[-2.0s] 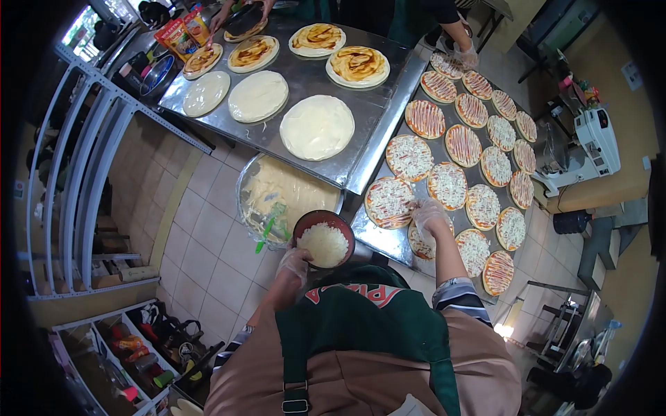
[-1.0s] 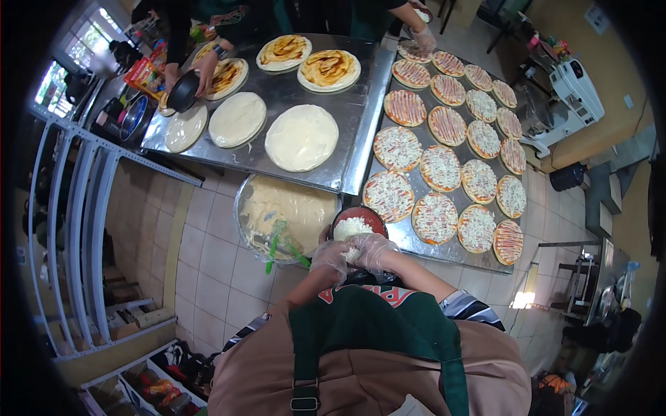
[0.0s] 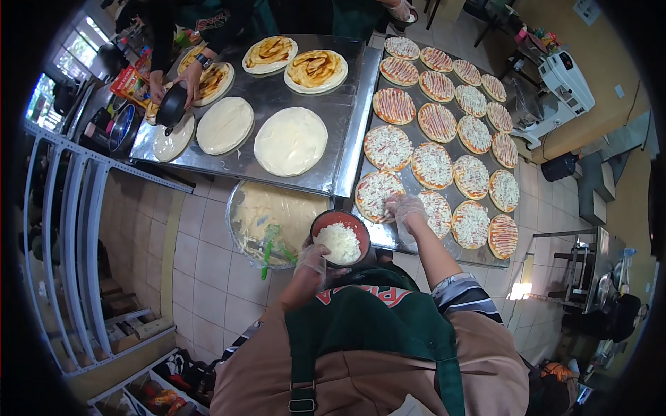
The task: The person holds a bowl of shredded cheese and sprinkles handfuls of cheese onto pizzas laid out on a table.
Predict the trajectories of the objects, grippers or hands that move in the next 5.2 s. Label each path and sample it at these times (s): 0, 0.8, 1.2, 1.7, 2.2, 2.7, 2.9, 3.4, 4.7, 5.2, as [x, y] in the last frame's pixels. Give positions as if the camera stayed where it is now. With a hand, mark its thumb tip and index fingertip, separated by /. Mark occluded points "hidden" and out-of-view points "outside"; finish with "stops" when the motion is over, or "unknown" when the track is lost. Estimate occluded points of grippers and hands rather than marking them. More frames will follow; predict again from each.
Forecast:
red and black bowl of shredded cheese: [339, 238] [328, 242] [329, 239] [356, 228] [397, 228] [481, 234] [499, 235] [468, 226] [461, 234] [466, 237]
left hand: [327, 252]/[321, 236] [314, 258]/[314, 244] [316, 254]/[315, 243] [337, 254]/[332, 224] [379, 240]/[377, 208] [471, 237]/[470, 232] [491, 237]/[488, 231] [463, 237]/[459, 228] [455, 247]/[451, 238] [463, 251]/[457, 239]
right hand: [389, 209]/[387, 201] [384, 215]/[386, 209] [397, 195]/[394, 191] [337, 255]/[339, 242] [384, 255]/[393, 248] [480, 242]/[477, 226] [511, 236]/[506, 223] [506, 234]/[504, 230] [515, 240]/[513, 237] [512, 225]/[513, 221]

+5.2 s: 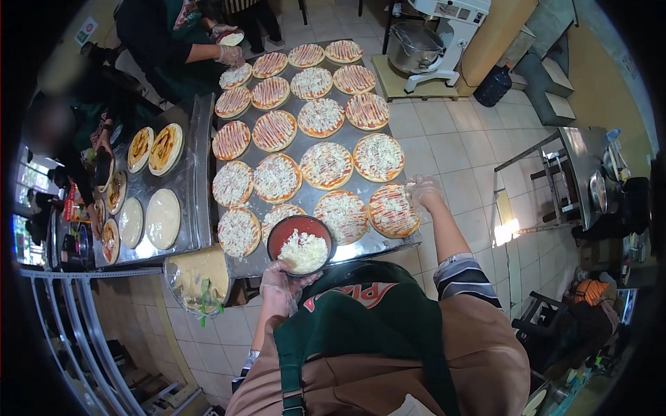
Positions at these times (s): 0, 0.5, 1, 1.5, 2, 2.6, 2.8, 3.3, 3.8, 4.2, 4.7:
red and black bowl of shredded cheese: [300, 245] [295, 250] [299, 248] [304, 240] [294, 234] [289, 231] [292, 231] [296, 235] [326, 229] [315, 221] [309, 219]
left hand: [287, 267]/[298, 249] [283, 272]/[294, 254] [286, 270]/[298, 253] [288, 261]/[300, 245] [273, 251]/[289, 238] [268, 246]/[273, 223] [272, 249]/[267, 217] [272, 247]/[283, 232] [301, 239]/[318, 224] [291, 234]/[306, 218] [285, 232]/[298, 217]
right hand: [406, 190]/[409, 184] [386, 187]/[391, 186] [386, 206]/[386, 202] [398, 208]/[399, 203] [387, 247]/[390, 245] [383, 222]/[386, 216] [315, 229]/[319, 213] [291, 254]/[289, 243] [350, 230]/[352, 216] [414, 220]/[416, 216] [413, 227]/[417, 223]

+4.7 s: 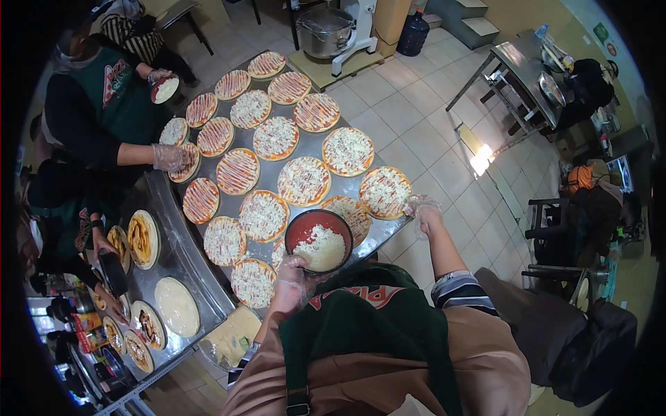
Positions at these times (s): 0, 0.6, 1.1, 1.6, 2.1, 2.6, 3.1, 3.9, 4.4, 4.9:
red and black bowl of shredded cheese: [318, 241] [311, 248] [301, 252] [295, 258] [298, 257] [316, 247] [330, 255] [440, 243] [491, 266] [507, 288]
left hand: [304, 264]/[306, 244] [296, 268]/[303, 250] [288, 275]/[289, 252] [283, 282]/[291, 263] [287, 282]/[292, 262] [303, 273]/[293, 247] [312, 289]/[294, 251] [366, 291]/[384, 271] [443, 313]/[446, 304] [458, 326]/[461, 321]
right hand: [408, 200]/[410, 195] [398, 206]/[398, 206] [379, 201]/[379, 198] [381, 169]/[381, 167] [399, 178]/[405, 176] [352, 215]/[344, 211] [355, 245]/[357, 230] [457, 254]/[464, 244] [505, 278]/[508, 271] [517, 297]/[518, 292]

